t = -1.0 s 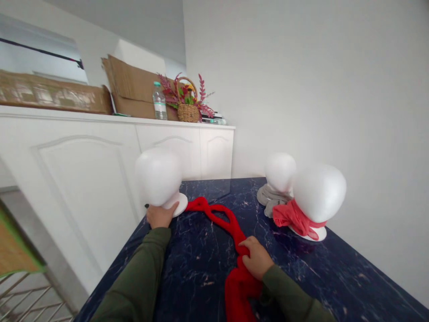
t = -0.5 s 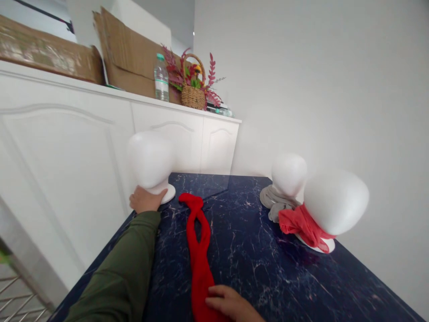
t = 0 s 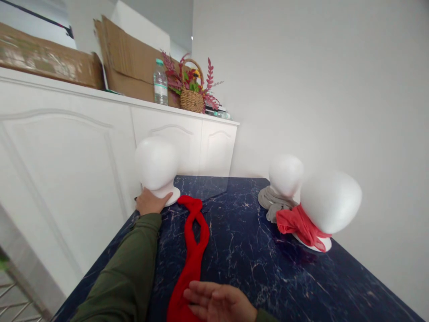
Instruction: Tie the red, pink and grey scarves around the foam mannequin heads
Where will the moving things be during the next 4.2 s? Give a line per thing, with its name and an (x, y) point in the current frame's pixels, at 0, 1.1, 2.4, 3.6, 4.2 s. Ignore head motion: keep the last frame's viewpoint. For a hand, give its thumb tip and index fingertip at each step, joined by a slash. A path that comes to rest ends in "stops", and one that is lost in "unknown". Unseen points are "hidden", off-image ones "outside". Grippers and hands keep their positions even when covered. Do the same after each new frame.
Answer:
white foam mannequin head: (328, 207) (328, 207) (322, 205) hidden (261, 226)
red scarf: (193, 255) hidden (176, 289) outside outside
pink scarf: (300, 224) (300, 224) (293, 223) hidden (237, 268)
right hand: (213, 303)/(193, 289) (217, 297)/(203, 289) (332, 229)/(328, 232) unknown

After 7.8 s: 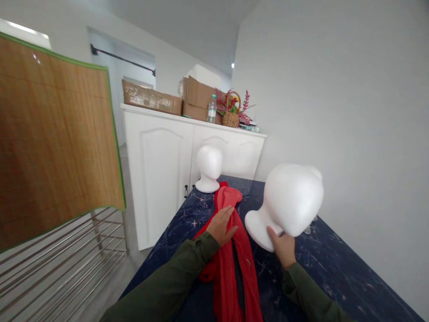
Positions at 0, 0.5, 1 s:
white foam mannequin head: (289, 203) (213, 178) (204, 181)
left hand: (235, 227)/(234, 208) (184, 202)/(182, 197) (198, 209)/(193, 203)
right hand: (268, 226)/(276, 220) (200, 202)/(210, 190) (199, 203)/(209, 190)

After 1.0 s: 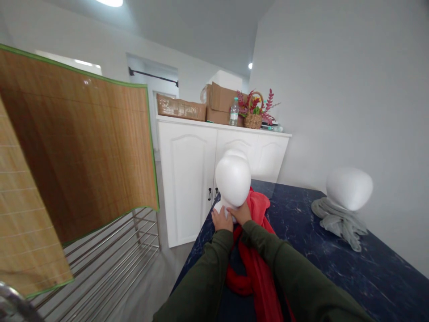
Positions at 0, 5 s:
grey scarf: (340, 222) outside
left hand: (227, 213)/(222, 207) (295, 274)/(290, 246)
right hand: (229, 208)/(238, 195) outside

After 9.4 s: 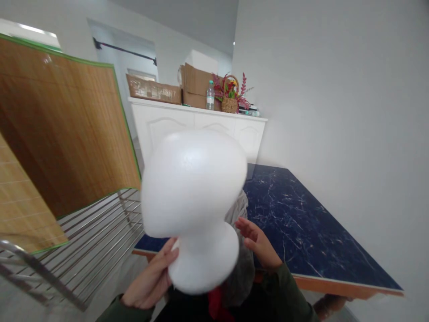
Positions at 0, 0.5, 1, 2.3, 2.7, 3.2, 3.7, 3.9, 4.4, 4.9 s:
white foam mannequin head: (195, 201) (161, 189) (181, 189) (175, 185) stops
left hand: (180, 248)/(186, 233) (162, 222)/(139, 219) (181, 224)/(167, 218) (290, 246)/(282, 235) (286, 242)/(276, 232) stops
right hand: (248, 243)/(240, 223) (255, 237)/(253, 229) (257, 236)/(254, 229) (237, 208)/(237, 209) (237, 211)/(238, 212) stops

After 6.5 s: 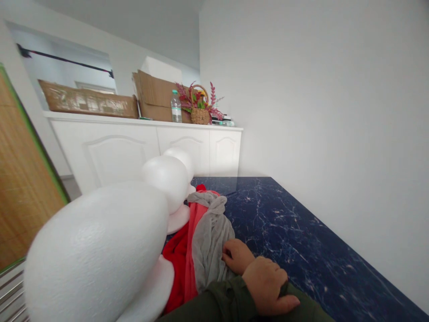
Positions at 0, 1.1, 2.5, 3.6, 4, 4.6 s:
white foam mannequin head: (99, 256) (99, 256) (256, 197) (270, 215) (266, 216) (266, 216)
grey scarf: (210, 241) (210, 241) (210, 241) (213, 257) (214, 265) (212, 247)
right hand: (224, 256)/(225, 257) (225, 254)/(226, 256) (257, 244)/(259, 218) (268, 256)/(270, 235) (275, 278)/(279, 273) (213, 260)/(216, 256)

